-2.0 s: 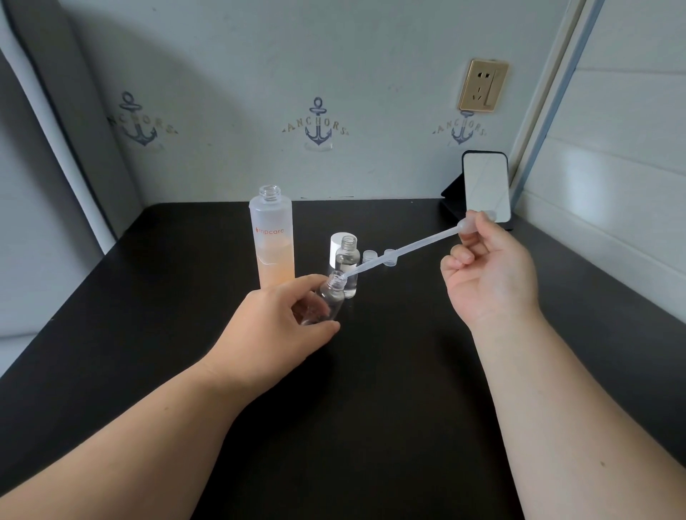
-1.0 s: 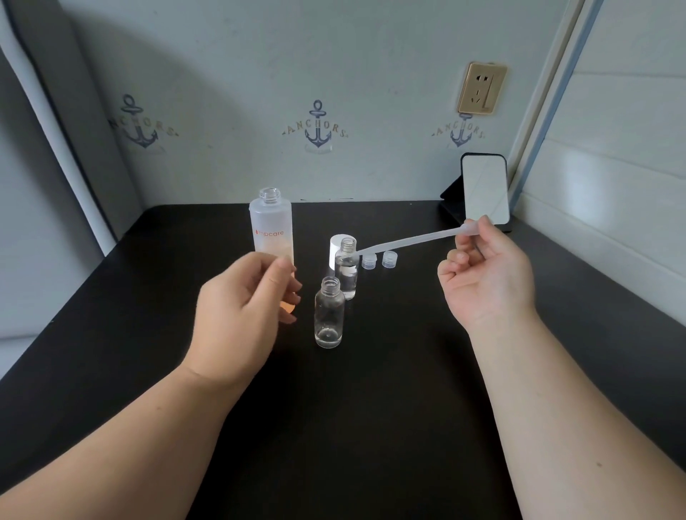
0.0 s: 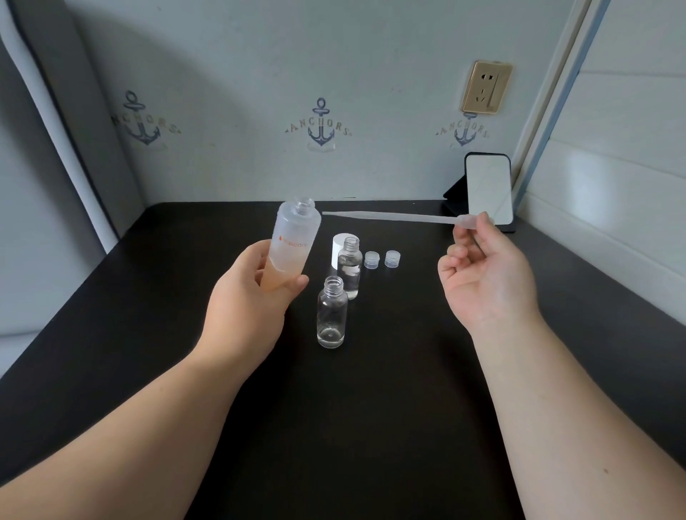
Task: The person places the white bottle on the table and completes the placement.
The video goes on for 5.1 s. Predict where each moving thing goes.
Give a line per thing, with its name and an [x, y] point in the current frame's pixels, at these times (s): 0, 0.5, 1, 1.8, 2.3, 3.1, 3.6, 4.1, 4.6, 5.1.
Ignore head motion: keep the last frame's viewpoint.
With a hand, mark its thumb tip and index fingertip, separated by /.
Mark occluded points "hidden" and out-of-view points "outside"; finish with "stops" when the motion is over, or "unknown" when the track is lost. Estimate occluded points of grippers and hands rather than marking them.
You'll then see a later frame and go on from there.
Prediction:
tall frosted white and orange bottle: [289, 251] [294, 250] [306, 265] [313, 268] [308, 265] [288, 250] [276, 252] stops
translucent plastic pipette: [405, 217] [409, 217] [416, 231] [373, 245] [398, 232] [409, 216] [410, 236] [411, 251] [413, 249] [416, 249]
left hand: [302, 272]/[284, 246] [298, 275]/[295, 246] [294, 290]/[290, 253] [301, 292]/[297, 254] [296, 290]/[288, 252] [288, 274]/[279, 249] [296, 266]/[273, 249] [259, 270]/[243, 231] [339, 308]/[332, 280] [339, 316]/[337, 285]
right hand: [471, 216]/[459, 221] [476, 215]/[465, 219] [467, 219]/[472, 221] [418, 232]/[410, 231] [448, 216]/[441, 218] [478, 216]/[467, 215] [471, 221]/[468, 224] [470, 222]/[464, 227] [473, 219]/[464, 224] [471, 218]/[466, 222]

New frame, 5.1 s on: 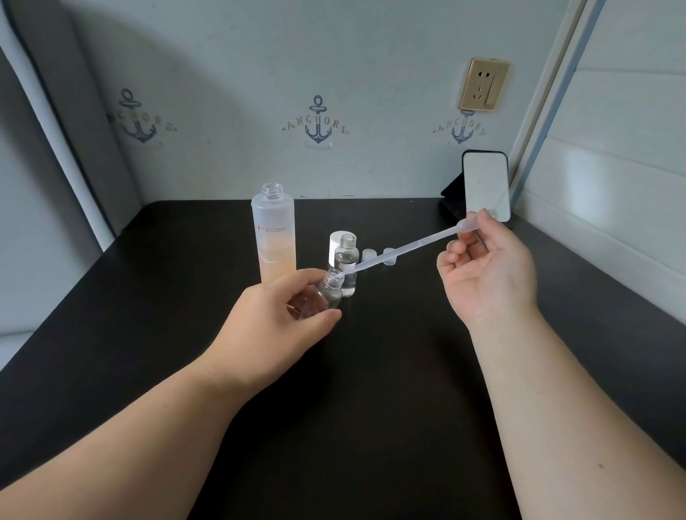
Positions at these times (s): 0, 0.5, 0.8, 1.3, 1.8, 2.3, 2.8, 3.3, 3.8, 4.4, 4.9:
tall frosted white and orange bottle: [275, 249] [275, 249] [275, 249] [275, 249] [275, 249] [276, 249] [283, 246] [285, 251] [305, 261] stops
translucent plastic pipette: [413, 246] [412, 245] [411, 244] [412, 244] [406, 234] [393, 223] [393, 203] [408, 216] [390, 231] [374, 238] [405, 226]
left hand: [336, 313]/[334, 282] [336, 313]/[330, 279] [336, 313]/[328, 278] [339, 314]/[335, 287] [322, 280]/[316, 272] [300, 270]/[274, 242] [296, 270]/[284, 236] [281, 276]/[277, 240] [288, 288]/[285, 245] [291, 290]/[286, 245] [289, 285]/[280, 239]
right hand: [467, 215]/[463, 218] [466, 213]/[460, 216] [465, 213]/[458, 217] [468, 216]/[462, 215] [468, 216]/[461, 218] [460, 215]/[453, 214] [469, 206]/[457, 210] [473, 209]/[469, 212] [434, 217]/[432, 218] [421, 222]/[410, 221] [461, 210]/[449, 209]

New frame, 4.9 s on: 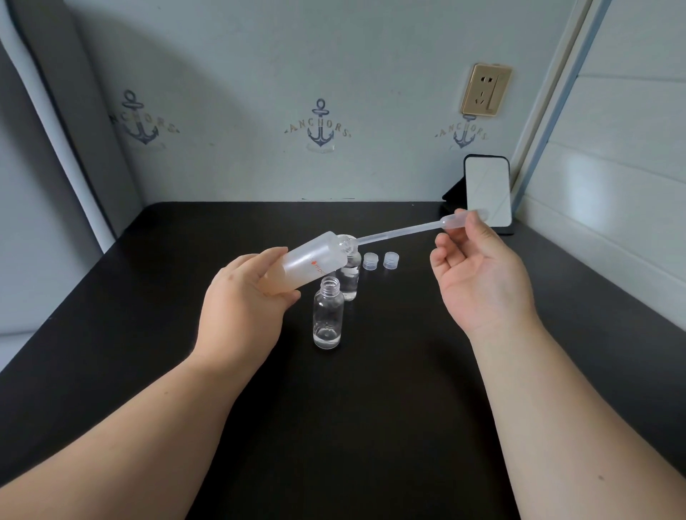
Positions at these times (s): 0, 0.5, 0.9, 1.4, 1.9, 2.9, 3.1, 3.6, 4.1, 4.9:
tall frosted white and orange bottle: [304, 265] [281, 248] [273, 252] stops
translucent plastic pipette: [407, 231] [413, 222] [414, 242] [410, 251] [411, 251] [414, 253] [413, 252] [411, 253] [419, 247] [407, 226]
left hand: [290, 289]/[282, 243] [289, 272]/[285, 252] [294, 267]/[269, 245] [258, 264]/[245, 229] [324, 300]/[324, 275] [339, 322]/[340, 296] [338, 322]/[339, 295] [338, 323]/[338, 296] [345, 320]/[340, 294] [285, 266]/[298, 284]
right hand: [463, 216]/[452, 214] [480, 220]/[473, 220] [475, 220]/[471, 222] [471, 221]/[465, 225] stops

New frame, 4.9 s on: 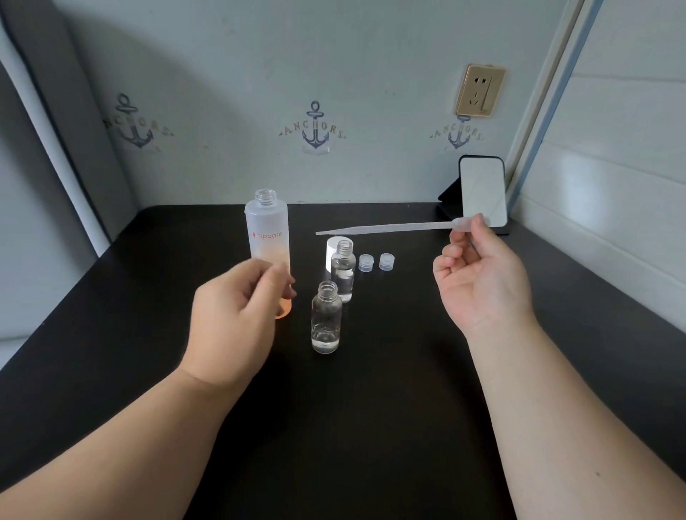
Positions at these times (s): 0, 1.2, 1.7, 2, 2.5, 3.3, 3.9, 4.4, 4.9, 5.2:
tall frosted white and orange bottle: [270, 254] [289, 255] [292, 265] [302, 267] [308, 269] [295, 263] [271, 255] stops
translucent plastic pipette: [401, 227] [402, 215] [411, 229] [402, 234] [371, 244] [406, 227] [408, 232] [412, 250] stops
left hand: [278, 268]/[292, 287] [300, 280]/[295, 253] [281, 289]/[274, 253] [290, 294]/[281, 254] [296, 293]/[286, 251] [283, 286]/[270, 248] [286, 273]/[268, 252] [287, 269]/[252, 240] [321, 296]/[315, 277] [345, 331]/[329, 297]
right hand: [466, 218]/[457, 222] [468, 216]/[459, 219] [466, 220]/[466, 223] [451, 219]/[452, 224] [413, 230]/[409, 229] [464, 213]/[452, 218] [476, 217]/[472, 226] [476, 221]/[471, 234] [472, 219]/[465, 232] [469, 219]/[462, 227]

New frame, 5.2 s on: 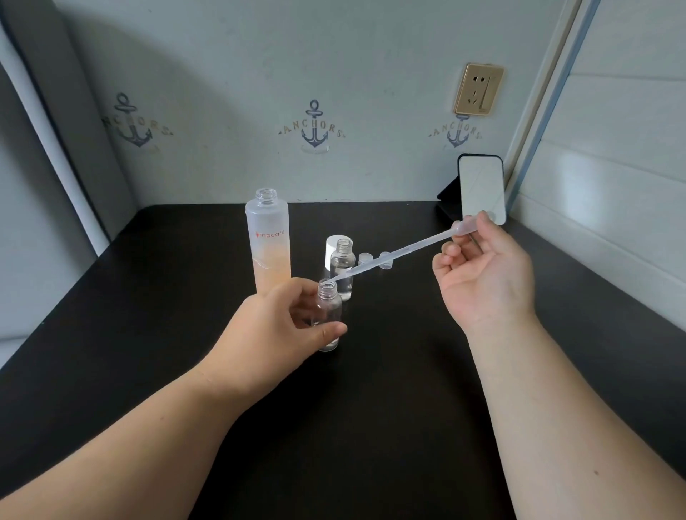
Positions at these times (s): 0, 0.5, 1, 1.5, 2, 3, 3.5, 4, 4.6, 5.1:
tall frosted white and orange bottle: [270, 254] [270, 254] [270, 254] [270, 254] [270, 254] [280, 252] [284, 255] [302, 265] [308, 271] [302, 267]
small clear bottle: [327, 316] [320, 307] [318, 305] [318, 304] [325, 313] stops
translucent plastic pipette: [408, 250] [413, 251] [410, 250] [413, 249] [412, 240] [398, 210] [405, 216] [397, 232] [357, 254] [403, 231]
left hand: [344, 329]/[328, 295] [339, 324]/[334, 297] [336, 324]/[327, 292] [335, 322]/[330, 293] [344, 330]/[330, 297] [297, 275]/[283, 245] [289, 278]/[284, 243] [290, 293]/[281, 246] [294, 297]/[289, 250] [290, 293]/[279, 246]
right hand: [468, 217]/[461, 225] [472, 214]/[465, 219] [468, 214]/[462, 218] [465, 219]/[464, 220] [475, 216]/[464, 219] [471, 211]/[461, 214] [472, 211]/[464, 216] [442, 219]/[445, 217] [398, 236]/[392, 240] [455, 214]/[446, 219]

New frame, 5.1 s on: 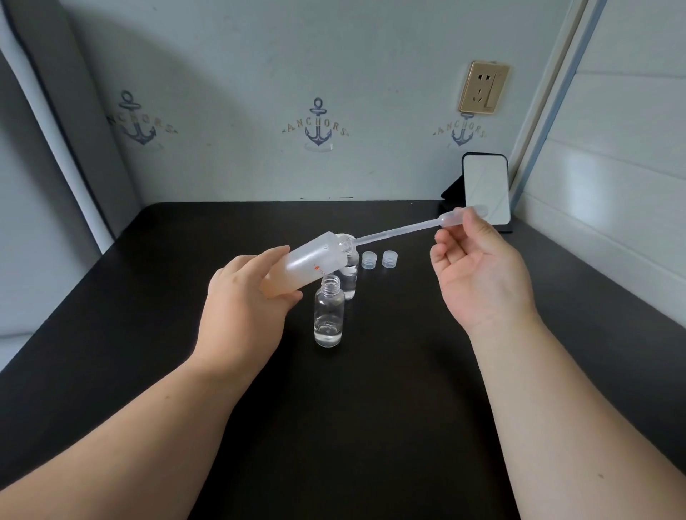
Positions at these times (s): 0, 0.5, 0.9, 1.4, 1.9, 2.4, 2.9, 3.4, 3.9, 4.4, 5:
tall frosted white and orange bottle: [305, 265] [287, 248] [275, 251] stops
translucent plastic pipette: [407, 229] [416, 219] [414, 243] [416, 248] [415, 248] [419, 246] [417, 247] [418, 246] [421, 244] [417, 237] [399, 224]
left hand: [294, 291]/[283, 245] [291, 274]/[280, 243] [294, 270]/[271, 245] [279, 265]/[252, 231] [326, 293]/[324, 281] [342, 323]/[339, 298] [343, 322]/[339, 296] [342, 322]/[336, 289] [343, 322]/[338, 302] [343, 309]/[328, 287] [298, 268]/[276, 249]
right hand: [460, 212]/[451, 217] [482, 215]/[477, 217] [473, 219]/[473, 224] [473, 219]/[471, 221] [473, 216]/[471, 220] [474, 214]/[476, 218] [473, 215]/[472, 218] [471, 217]/[473, 219] [475, 218]/[475, 218] [478, 216]/[475, 219] [467, 214]/[462, 219]

